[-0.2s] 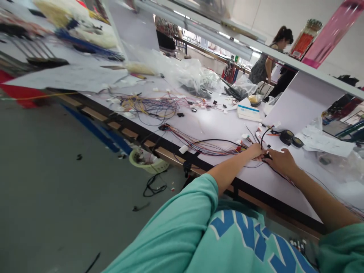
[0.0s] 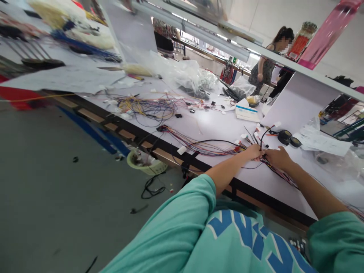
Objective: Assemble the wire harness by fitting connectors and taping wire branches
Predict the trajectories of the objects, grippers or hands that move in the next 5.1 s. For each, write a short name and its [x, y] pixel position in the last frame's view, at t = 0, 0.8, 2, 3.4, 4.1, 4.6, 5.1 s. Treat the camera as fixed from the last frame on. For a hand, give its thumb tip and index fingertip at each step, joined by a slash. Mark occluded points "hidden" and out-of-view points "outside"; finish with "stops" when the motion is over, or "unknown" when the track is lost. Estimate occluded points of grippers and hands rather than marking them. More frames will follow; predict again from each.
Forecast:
multicolored wire harness: [256, 152] [250, 156] [262, 159] [258, 148] [258, 149] [258, 151] [259, 147]
black tape roll: [265, 158] [259, 166] hidden [283, 153] [282, 154] [283, 155] [286, 155]
left hand: [264, 154]/[261, 159] [260, 152]/[261, 154] [261, 155]/[261, 155] [130, 122]/[131, 118] [179, 130]/[177, 130] [231, 111]/[226, 115] [267, 159]/[268, 159]
right hand: [267, 155]/[262, 154] [256, 169]/[256, 174] unknown

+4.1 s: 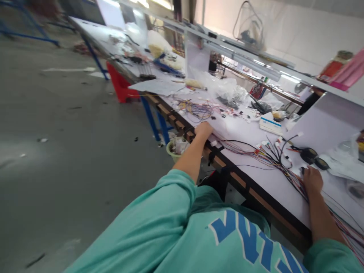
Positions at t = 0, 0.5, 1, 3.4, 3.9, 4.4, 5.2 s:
multicolored wire harness: [276, 162] [276, 164] [278, 161] [273, 163] [263, 157] [253, 161] [250, 175]
left hand: [212, 128]/[211, 128] [258, 118]/[253, 120] [284, 163]/[285, 164] unknown
right hand: [307, 169]/[305, 166] [311, 170]/[308, 166] [299, 153]/[286, 146] [297, 127]/[299, 132] [274, 128]/[276, 129] [245, 129]/[246, 121] [249, 123]/[247, 124]

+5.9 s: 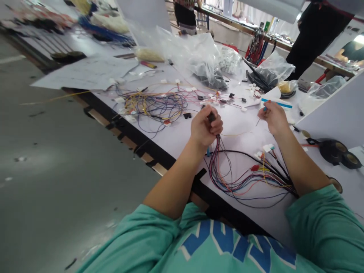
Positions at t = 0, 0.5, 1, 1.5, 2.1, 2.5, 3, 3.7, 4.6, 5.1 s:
multicolored wire harness: [253, 179] [246, 182] [246, 178] [252, 181] [250, 180] [251, 178] [251, 175] stops
blue-handled pick tool: [264, 111] [264, 112] [263, 112] [262, 112] [258, 114] [258, 116] [260, 121] [258, 124] stops
left hand: [209, 100]/[213, 117] [189, 104]/[210, 120] [240, 137]/[241, 135] [243, 125]/[250, 129] [239, 127]/[249, 131] [240, 126]/[247, 126] [246, 133]/[248, 131] [246, 134]/[249, 133] stops
right hand: [261, 103]/[263, 106] [218, 126]/[211, 127] unknown

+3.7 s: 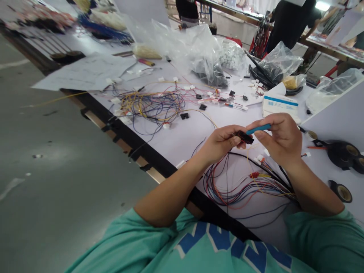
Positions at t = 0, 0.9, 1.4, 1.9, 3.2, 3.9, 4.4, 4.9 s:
blue-handled pick tool: [258, 129] [259, 128] [259, 130] [259, 132] [258, 138] [258, 140] [257, 141] [256, 135]
left hand: [245, 140]/[249, 138] [244, 141]/[249, 138] [244, 141]/[249, 140] [245, 143]/[249, 141] [245, 145]/[249, 143] [247, 148]/[248, 148] stops
right hand: [254, 134]/[256, 127] [254, 134]/[259, 126] [254, 137]/[257, 128] [254, 137]/[255, 130] [252, 141]/[250, 137] [253, 143]/[250, 142] [251, 144]/[248, 143] [252, 140]/[251, 138]

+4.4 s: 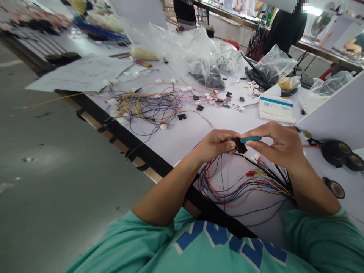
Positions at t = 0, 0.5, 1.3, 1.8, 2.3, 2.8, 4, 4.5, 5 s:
blue-handled pick tool: [251, 139] [251, 134] [250, 147] [249, 150] [243, 134] [238, 119] [245, 121] [247, 126] [248, 127]
left hand: [242, 147]/[242, 146] [242, 145]/[243, 148] [249, 149]/[241, 157] [247, 152]/[241, 159] [242, 152]/[241, 157] [232, 125]/[239, 130] [233, 141]/[231, 146] [234, 143]/[231, 151] [235, 146]/[232, 151]
right hand: [246, 142]/[242, 141] [246, 138]/[246, 136] [247, 148]/[250, 153] [246, 150]/[250, 156] [242, 149]/[247, 154] [239, 136]/[241, 139] [236, 137]/[240, 132] [236, 132]/[238, 138] [239, 132]/[240, 135]

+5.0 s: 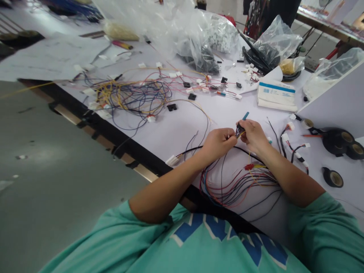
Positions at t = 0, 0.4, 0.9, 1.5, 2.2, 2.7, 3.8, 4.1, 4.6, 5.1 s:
multicolored wire harness: [246, 180] [245, 179] [244, 178] [246, 177] [247, 176] [245, 175] [247, 175] [246, 177] [247, 177] [256, 180]
blue-handled pick tool: [245, 117] [250, 110] [248, 112] [243, 118] [253, 112] [254, 116] [250, 114] [247, 115] [253, 113] [307, 99]
left hand: [232, 139]/[228, 145] [236, 136]/[238, 139] [237, 130]/[235, 134] [237, 133]/[235, 138] [238, 133]/[232, 132] [241, 132]/[244, 131] [242, 131]/[240, 135] [235, 131]/[231, 132] [243, 131]/[235, 139] [243, 138]/[236, 147]
right hand: [236, 123]/[237, 126] [239, 117]/[239, 119] [235, 116]/[236, 123] [235, 121]/[236, 126] [245, 114]/[235, 121] [244, 120]/[238, 122] [238, 123]/[237, 123] [236, 122]/[240, 130] [243, 113]/[240, 121] [279, 96]/[282, 108]

